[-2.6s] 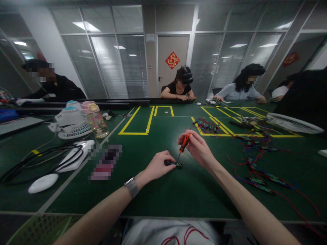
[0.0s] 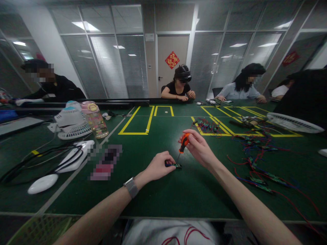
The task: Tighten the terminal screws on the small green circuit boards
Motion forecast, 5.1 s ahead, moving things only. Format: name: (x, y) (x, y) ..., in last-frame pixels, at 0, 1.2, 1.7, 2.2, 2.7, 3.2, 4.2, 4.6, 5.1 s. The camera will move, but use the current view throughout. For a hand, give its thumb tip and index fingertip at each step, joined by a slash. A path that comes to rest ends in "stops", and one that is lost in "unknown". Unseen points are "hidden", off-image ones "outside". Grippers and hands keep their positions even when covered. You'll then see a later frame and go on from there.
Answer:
right hand: (189, 136)/(184, 132) (189, 137)/(185, 135) (190, 136)/(186, 137) (188, 136)/(184, 134) (187, 137)/(183, 135) (187, 137)/(181, 135) (187, 138)/(183, 137) stops

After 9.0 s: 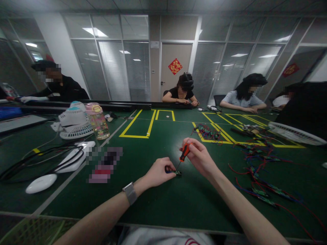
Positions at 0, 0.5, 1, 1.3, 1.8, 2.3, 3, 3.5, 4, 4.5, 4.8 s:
right hand: (189, 146)/(188, 144) (191, 143)/(188, 142) (190, 143)/(185, 140) (191, 145)/(188, 145) (192, 141)/(187, 142) (189, 146)/(189, 144) (187, 147)/(188, 145) (185, 148)/(185, 144) (186, 145)/(181, 143) (185, 146)/(180, 144) (187, 145)/(183, 146)

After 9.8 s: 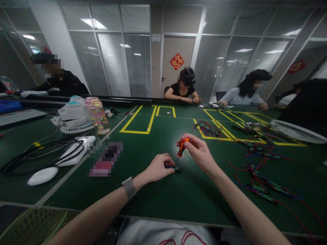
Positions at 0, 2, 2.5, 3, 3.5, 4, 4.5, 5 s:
right hand: (184, 143)/(181, 138) (187, 141)/(184, 139) (187, 141)/(183, 140) (189, 138)/(185, 140) (188, 141)/(181, 143) (184, 143)/(178, 140) (187, 141)/(183, 139) (187, 142)/(183, 143)

